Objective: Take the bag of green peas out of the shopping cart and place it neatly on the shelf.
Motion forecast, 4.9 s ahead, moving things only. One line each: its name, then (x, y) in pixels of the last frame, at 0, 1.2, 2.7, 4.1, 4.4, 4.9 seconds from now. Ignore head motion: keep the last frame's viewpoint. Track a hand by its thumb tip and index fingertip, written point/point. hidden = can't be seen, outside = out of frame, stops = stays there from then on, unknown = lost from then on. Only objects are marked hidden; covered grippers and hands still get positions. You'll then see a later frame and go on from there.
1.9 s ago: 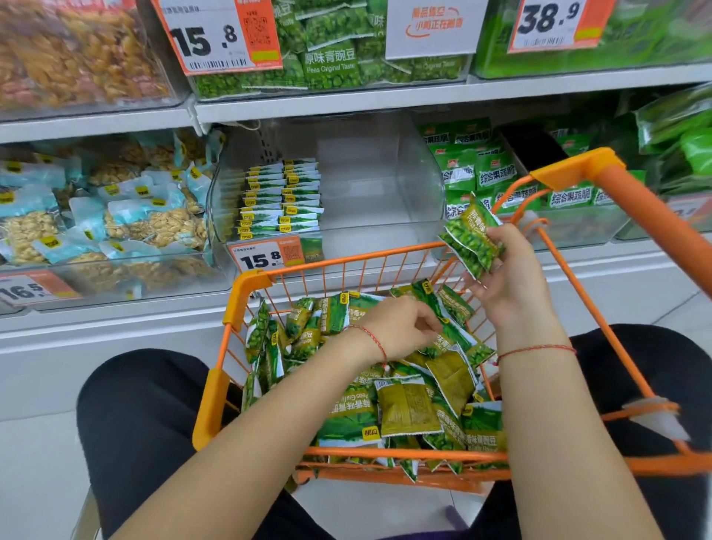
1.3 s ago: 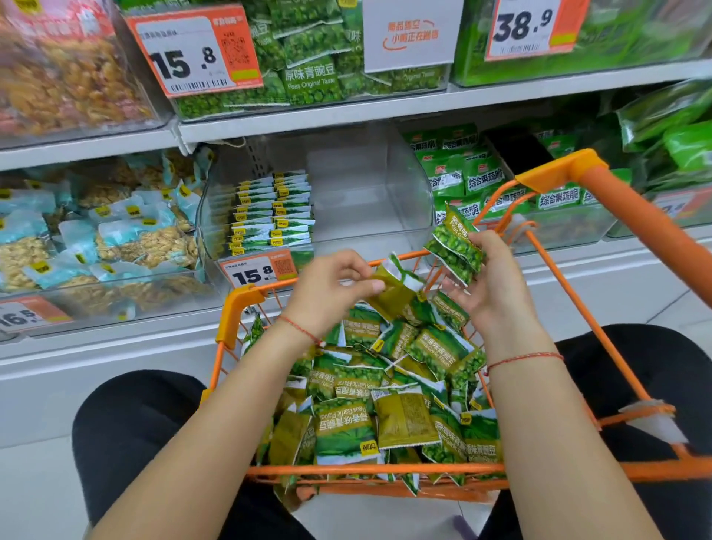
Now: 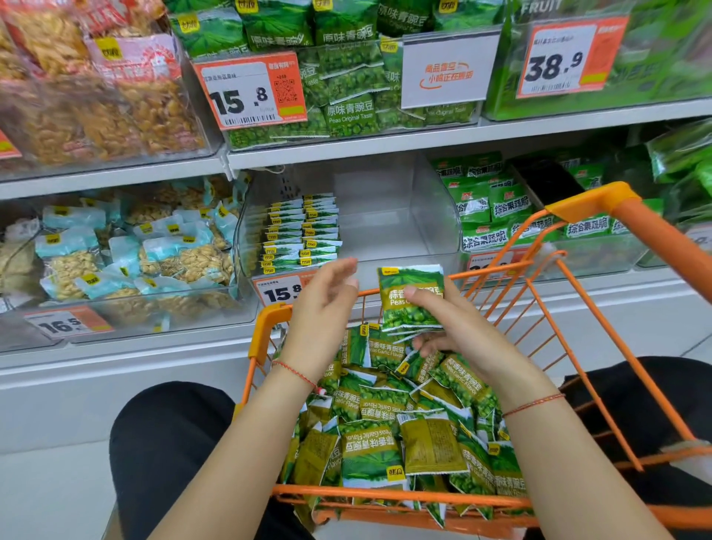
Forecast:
green pea snack packet: (411, 298) (363, 230) (351, 206) stops
left hand: (359, 279)/(364, 255) (314, 244)/(296, 235) (311, 247)/(309, 237) (308, 247)/(310, 239) (310, 249)/(309, 241) (324, 254)/(327, 248)
right hand: (399, 285)/(428, 266) (359, 240)/(364, 229) (341, 213)/(355, 202) (359, 213)/(364, 200) (348, 208)/(366, 198) (352, 201)/(351, 209)

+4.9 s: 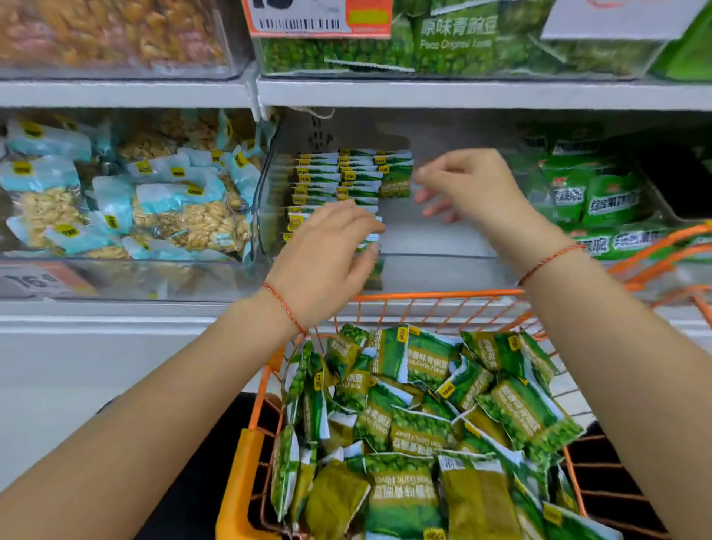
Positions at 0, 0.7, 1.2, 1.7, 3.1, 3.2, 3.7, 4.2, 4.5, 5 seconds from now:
green pea snack packet: (478, 499) (480, 516) (529, 382) (523, 369) (520, 358) (524, 360) (530, 361) (495, 330) (429, 234) (431, 208)
green pea snack packet: (402, 495) (409, 500) (402, 376) (432, 360) (489, 326) (490, 328) (495, 344) (460, 322) hidden hidden
left hand: (374, 243)/(375, 232) (406, 470)/(397, 428) (441, 365)/(398, 316) (463, 321)/(401, 309) (454, 316)/(456, 286) (455, 325)/(472, 271) (528, 350)/(478, 273) (505, 333)/(425, 250) (415, 223)/(382, 189) (382, 211)/(350, 192)
right hand: (418, 172)/(415, 183) (480, 536)/(477, 445) (506, 385)/(520, 367) (503, 379)/(506, 334) (518, 360)/(485, 334) (527, 356)/(488, 335) (538, 351)/(485, 320) (496, 341)/(459, 313) (416, 236)/(438, 235) (420, 210)/(425, 199)

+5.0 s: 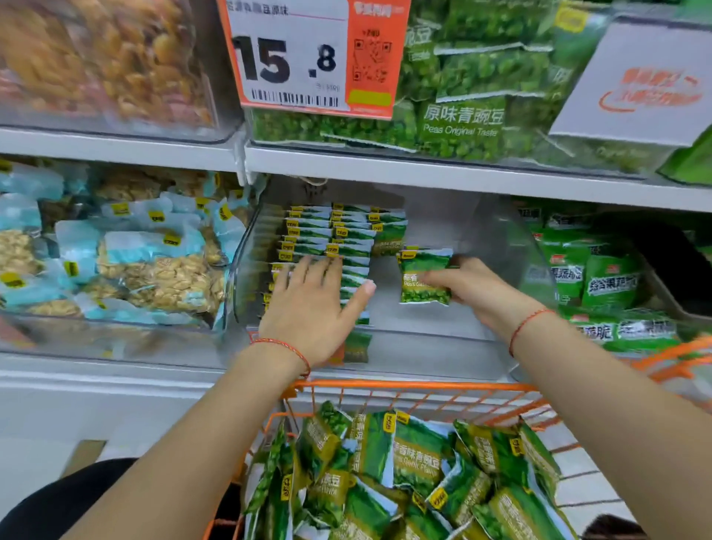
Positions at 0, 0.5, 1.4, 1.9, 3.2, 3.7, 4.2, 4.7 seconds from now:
green pea snack packet: (425, 275) (397, 261) (392, 264) (390, 262) (402, 300) stops
green pea snack packet: (497, 451) (497, 451) (497, 451) (497, 451) (494, 447) (484, 434) (510, 435) (509, 436)
green pea snack packet: hidden hidden hidden hidden hidden (375, 473) (376, 469) (479, 458)
left hand: (374, 284)/(341, 253) (373, 286)/(347, 258) (372, 289)/(347, 261) (371, 288)/(348, 264) (357, 443)/(374, 406) (366, 467)/(375, 441) (379, 460)/(384, 415) (483, 439)/(449, 450)
right hand: (414, 276)/(419, 265) (389, 261)/(397, 247) (387, 273)/(396, 269) (380, 265)/(399, 278) (504, 456)/(524, 423) (516, 448)/(514, 458) (530, 437)/(519, 432) (493, 454)/(489, 442)

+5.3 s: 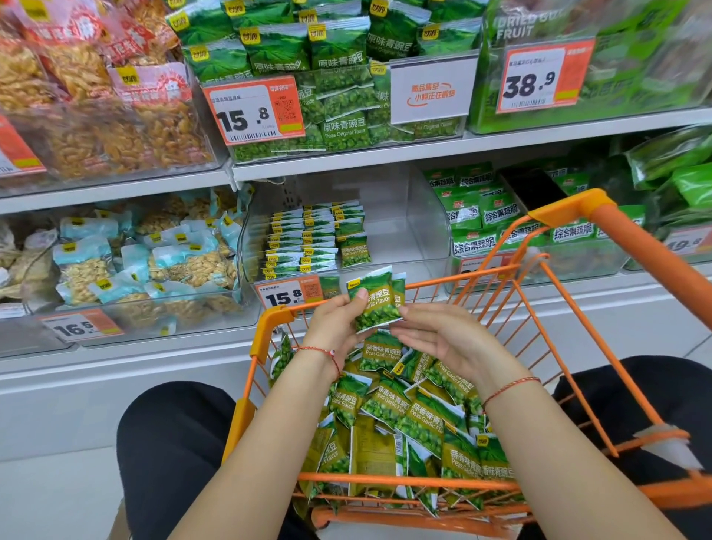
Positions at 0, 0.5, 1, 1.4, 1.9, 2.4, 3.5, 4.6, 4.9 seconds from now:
green pea snack packet: (396, 294) (397, 293) (435, 290) (430, 290) (418, 290) (388, 292) (372, 235) (359, 250) (360, 254)
green pea snack packet: (380, 350) (380, 350) (380, 350) (386, 348) (377, 291) hidden hidden hidden hidden
left hand: (369, 292)/(372, 301) (368, 287)/(372, 297) (357, 291)/(358, 286) (383, 338)/(364, 342) (367, 291)/(362, 297) (376, 287)/(383, 286) (315, 246)/(302, 237) (307, 248)/(305, 248) (306, 250)/(306, 252)
right hand: (395, 310)/(393, 309) (400, 292)/(397, 292) (428, 289)/(443, 291) (424, 294)/(437, 289) (408, 296)/(414, 282) (403, 294)/(395, 279) (367, 244)/(373, 239) (354, 261)/(356, 248) (356, 263)/(360, 241)

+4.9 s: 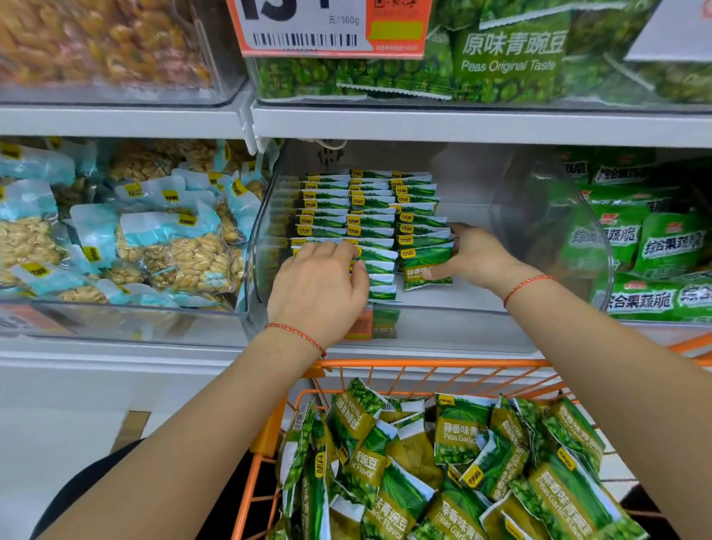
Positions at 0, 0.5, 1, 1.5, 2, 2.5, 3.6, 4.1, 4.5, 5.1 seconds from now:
green pea snack packet: hidden hidden hidden hidden hidden hidden (432, 466) (461, 420) (504, 423) (523, 439)
green pea snack packet: hidden hidden hidden hidden hidden hidden (383, 450) (435, 425) hidden hidden
green pea snack packet: hidden hidden hidden hidden hidden hidden hidden hidden (361, 429) (383, 437)
left hand: (358, 260)/(353, 255) (355, 261)/(351, 264) (351, 261)/(347, 269) (352, 260)/(349, 268) (357, 252)/(356, 249) (326, 433)/(305, 407) (346, 429)/(354, 431) (429, 467)/(433, 466) (350, 434)/(350, 394) (372, 422)/(341, 415)
right hand: (419, 276)/(427, 240) (407, 266)/(415, 253) (406, 274)/(418, 268) (419, 274)/(444, 288) (437, 274)/(468, 278) (369, 413)/(403, 450) (438, 428)/(429, 433) (457, 431)/(458, 387) (505, 414)/(503, 407) (513, 416)/(507, 410)

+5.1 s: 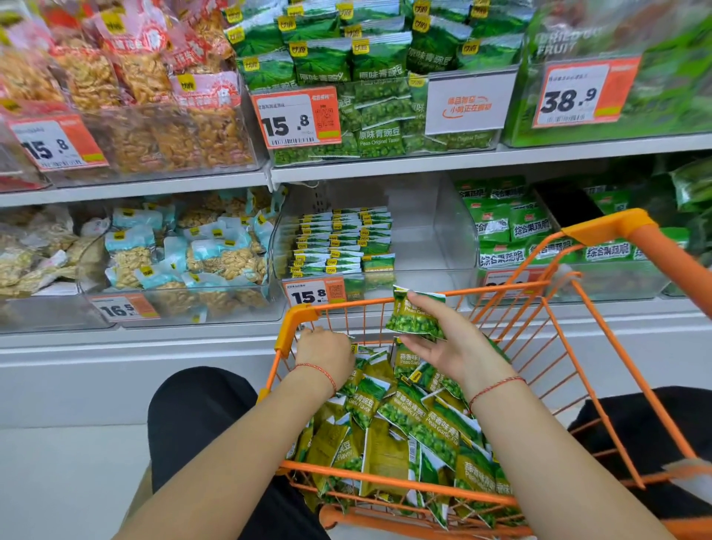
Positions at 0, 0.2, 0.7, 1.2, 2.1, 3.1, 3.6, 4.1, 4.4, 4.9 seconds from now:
green pea snack packet: (415, 313) (416, 313) (403, 318) (394, 309) (385, 298) (388, 257) (386, 274) (384, 274) (381, 280) (387, 278)
green pea snack packet: (356, 356) (343, 334) (378, 292) (375, 306) hidden hidden hidden hidden hidden hidden
left hand: (347, 344)/(329, 347) (341, 330)/(328, 345) (366, 310)/(386, 281) (369, 300)/(356, 277) (374, 302)/(354, 268) (329, 252)/(329, 242) (327, 257)/(329, 248) stops
right hand: (404, 296)/(409, 304) (402, 298)/(410, 303) (412, 299)/(399, 302) (398, 296)/(389, 293) (374, 306)/(385, 283) (389, 262)/(392, 258) (386, 281)/(384, 272) (382, 276)/(390, 256) (376, 283)/(388, 278) (384, 281)/(392, 270)

